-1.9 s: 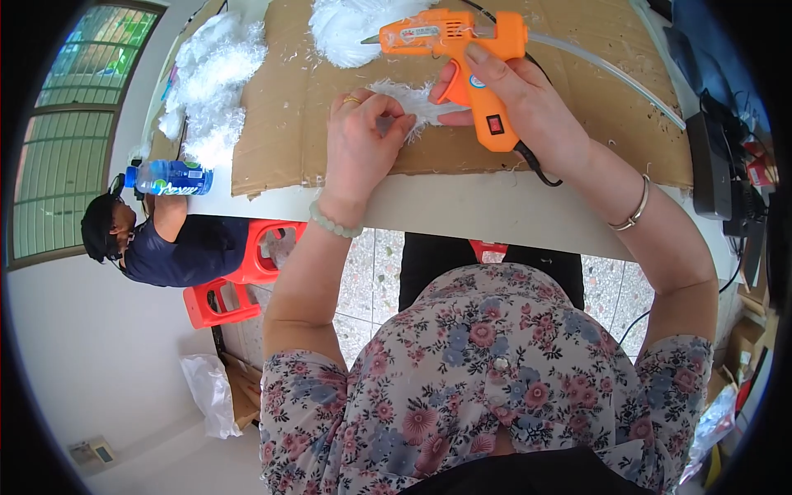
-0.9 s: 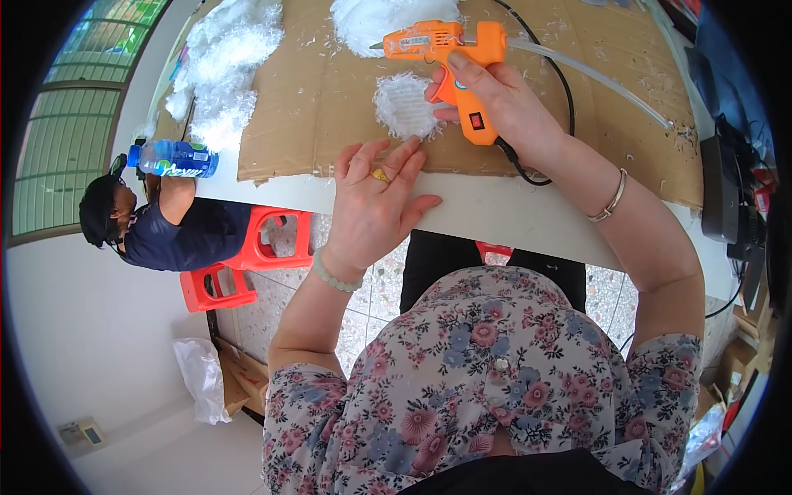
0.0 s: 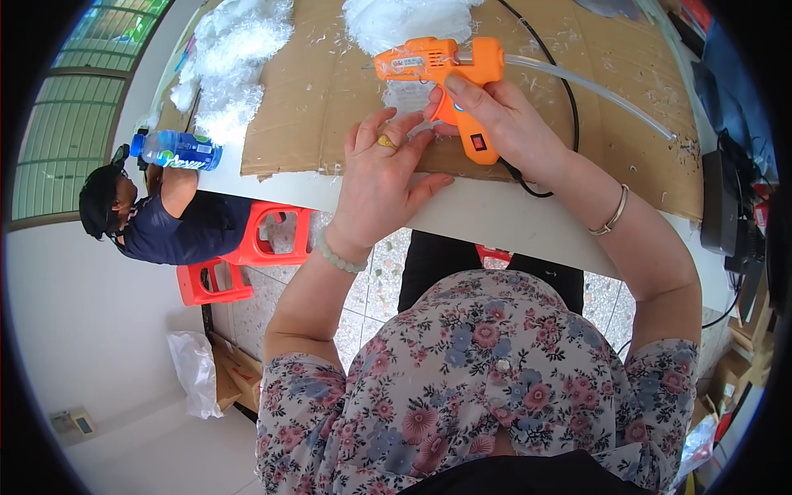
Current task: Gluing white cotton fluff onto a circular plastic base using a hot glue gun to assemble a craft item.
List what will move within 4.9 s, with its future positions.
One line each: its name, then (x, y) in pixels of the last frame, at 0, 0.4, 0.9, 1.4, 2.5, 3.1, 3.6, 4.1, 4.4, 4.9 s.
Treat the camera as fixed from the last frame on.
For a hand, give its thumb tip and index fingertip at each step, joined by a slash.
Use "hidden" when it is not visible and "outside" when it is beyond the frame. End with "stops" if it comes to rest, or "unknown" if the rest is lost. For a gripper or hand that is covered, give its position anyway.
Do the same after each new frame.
orange hot glue gun: (455, 74) (459, 74) (457, 76) (458, 75) (579, 28) (576, 115) (567, 107) (570, 114) (564, 118) (544, 114)
white fluffy ribbed fabric piece: (418, 108) (421, 109) (420, 111) (423, 110) (442, 106) (455, 104) stops
left hand: (442, 181)/(428, 135) (420, 183)/(403, 145) (393, 139)/(389, 117) (386, 109)/(392, 94) (379, 105)/(392, 86) (431, 114)/(449, 100) (432, 115)/(450, 101) (431, 114)/(450, 99) (430, 110)/(450, 97) (431, 104)/(448, 97)
right hand: (452, 82)/(432, 93) (453, 82)/(435, 90) (451, 80)/(432, 88) (453, 80)/(432, 88) (584, 33)/(547, 34) (573, 138)/(571, 132) (565, 124)/(564, 130) (567, 131)/(569, 133) (560, 137)/(571, 149) (542, 136)/(547, 117)

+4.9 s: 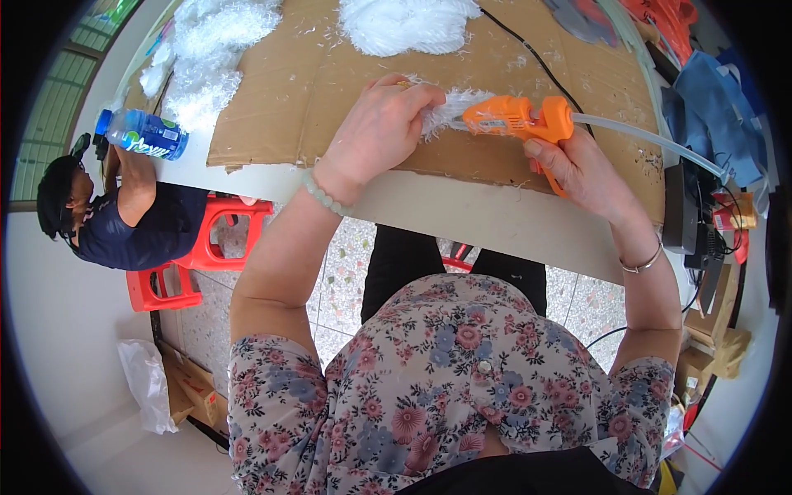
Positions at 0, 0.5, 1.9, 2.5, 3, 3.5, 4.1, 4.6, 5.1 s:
orange hot glue gun: (530, 125) (542, 119) (597, 114) (600, 115) (594, 117) (591, 116) (597, 115) (591, 114) (599, 111)
white fluffy ribbed fabric piece: (443, 111) (443, 111) (438, 104) (436, 104) (427, 105) (433, 107) (426, 110) stops
left hand: (419, 106)/(437, 100) (415, 104)/(436, 99) (426, 107)/(427, 106) (453, 121)/(460, 117) (436, 113)/(434, 109) (432, 99)/(432, 82) (465, 125)/(456, 108) (441, 109)/(442, 94) (438, 112)/(453, 106)
right hand: (528, 145)/(530, 129) (543, 138)/(541, 139) (602, 119)/(571, 121) (607, 121)/(572, 117) (602, 124)/(566, 124) (599, 124)/(562, 124) (604, 121)/(567, 121) (598, 117)/(561, 122) (607, 112)/(572, 110)

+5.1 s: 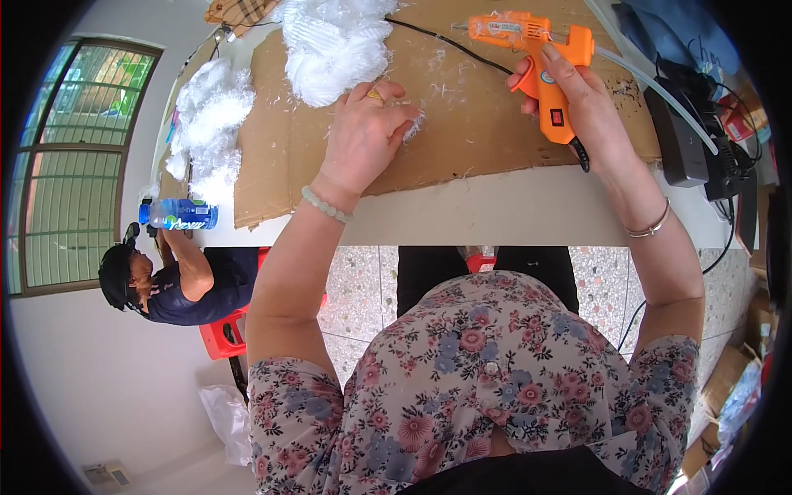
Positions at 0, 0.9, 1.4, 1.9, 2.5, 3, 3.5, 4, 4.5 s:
orange hot glue gun: (542, 52) (551, 57) (549, 59) (549, 60) (548, 60) (549, 61) (546, 60) (456, 57) (429, 64)
white fluffy ribbed fabric piece: (382, 124) (394, 137) (396, 137) (396, 136) (400, 130) stops
left hand: (401, 122)/(412, 111) (407, 122)/(410, 116) (409, 125)/(412, 118) (400, 130)/(417, 120) (396, 136)/(414, 126) (397, 137)/(411, 128) (394, 135)/(406, 132) (397, 144)/(411, 132) (404, 151)/(411, 129)
right hand: (546, 49)/(518, 65) (557, 50)/(532, 69) (557, 54)/(529, 73) (559, 54)/(532, 74) (557, 54)/(532, 76) (557, 54)/(531, 79) (553, 55)/(527, 78) (448, 54)/(438, 75) (418, 62)/(414, 83)

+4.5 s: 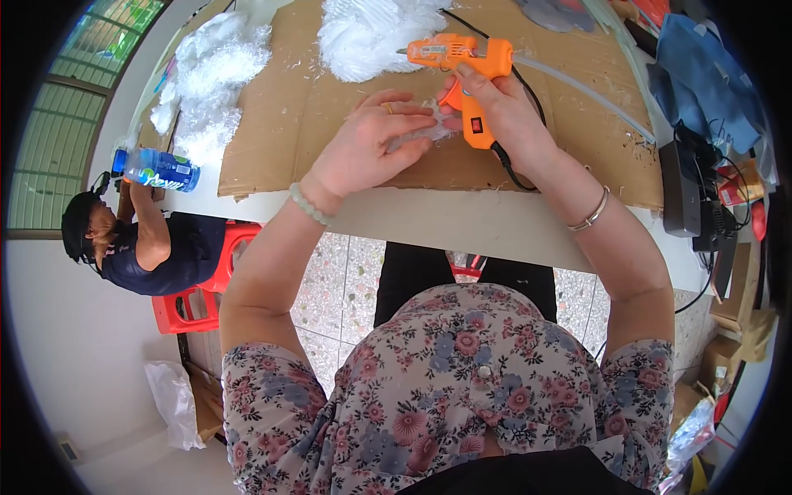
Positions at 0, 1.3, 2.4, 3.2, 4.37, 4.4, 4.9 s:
orange hot glue gun: (469, 69) (455, 76) (469, 42) (555, 22) (551, 39) stops
white fluffy ribbed fabric piece: (418, 123) (405, 130) (393, 124) (406, 127) (394, 127) (392, 127) (356, 115)
left hand: (421, 147)/(431, 127) (399, 149)/(399, 128) (434, 172)/(431, 147) (411, 124)/(411, 112) (365, 115)/(359, 104) (362, 113)/(359, 101) (319, 140)/(317, 116)
right hand: (462, 64)/(447, 83) (450, 79)/(434, 94) (478, 41)/(446, 47) (551, 13)/(525, 18) (550, 33)/(527, 33) (550, 33)/(527, 34) (554, 35)/(533, 35)

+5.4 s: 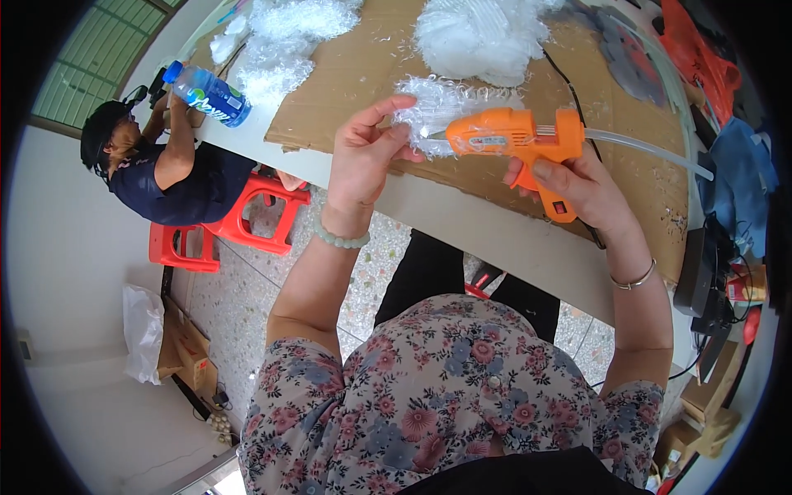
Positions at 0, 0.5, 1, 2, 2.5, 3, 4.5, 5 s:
orange hot glue gun: (532, 146) (518, 150) (524, 150) (615, 100) (614, 104) (618, 108) (542, 142) (535, 148)
white fluffy ribbed fabric piece: (453, 109) (460, 113) (459, 112) (470, 118) (431, 120) (402, 116) (469, 142) (478, 152)
left hand: (404, 129)/(411, 103) (417, 134)/(427, 106) (420, 134)/(419, 105) (436, 134)/(429, 106) (394, 121)/(387, 100) (372, 123)/(362, 100) (432, 143)/(440, 115) (445, 148)/(451, 121)
right hand: (537, 164)/(513, 148) (518, 168)/(504, 159) (522, 171)/(514, 168) (626, 98)/(599, 95) (622, 103)/(597, 102) (624, 108)/(599, 105) (538, 160)/(527, 157) (531, 166)/(526, 169)

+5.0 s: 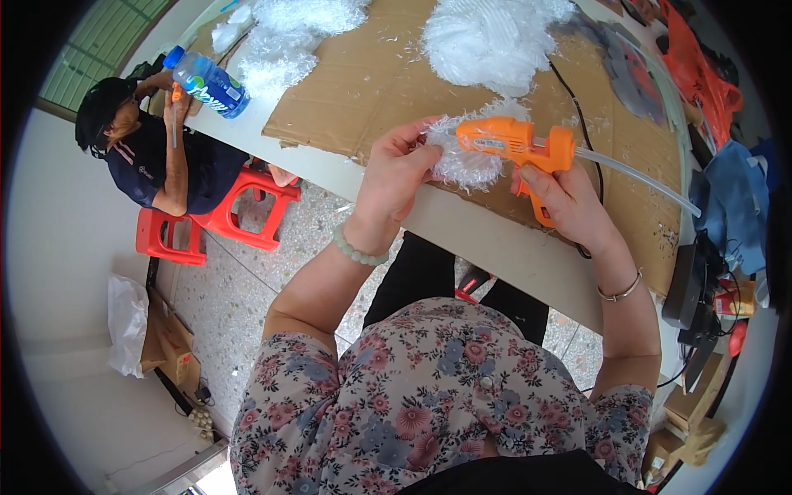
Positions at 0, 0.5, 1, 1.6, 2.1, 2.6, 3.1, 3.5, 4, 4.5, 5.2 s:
orange hot glue gun: (528, 152) (534, 148) (575, 127) (593, 121) (609, 119) (594, 113) (589, 111) (599, 122) (606, 126) (614, 126) (607, 124)
white fluffy ribbed fabric piece: (470, 153) (471, 151) (452, 142) (527, 158) (531, 140) (526, 152) (506, 147) (335, 36) hidden hidden hidden
left hand: (439, 148)/(446, 122) (437, 145)/(441, 117) (420, 130)/(424, 125) (497, 169)/(493, 164) (455, 138)/(452, 118) (494, 153)/(498, 117) (482, 140)/(484, 110) (307, 35)/(302, 24) (241, 37)/(238, 36) outside (473, 16)/(491, 16)
right hand: (524, 169)/(518, 172) (528, 167)/(525, 171) (581, 139)/(557, 132) (561, 129)/(565, 120) (571, 123)/(580, 113) (554, 129)/(566, 114) (558, 121)/(560, 109) (574, 124)/(573, 115) (582, 127)/(580, 118) (592, 125)/(592, 117) (584, 122)/(585, 118)

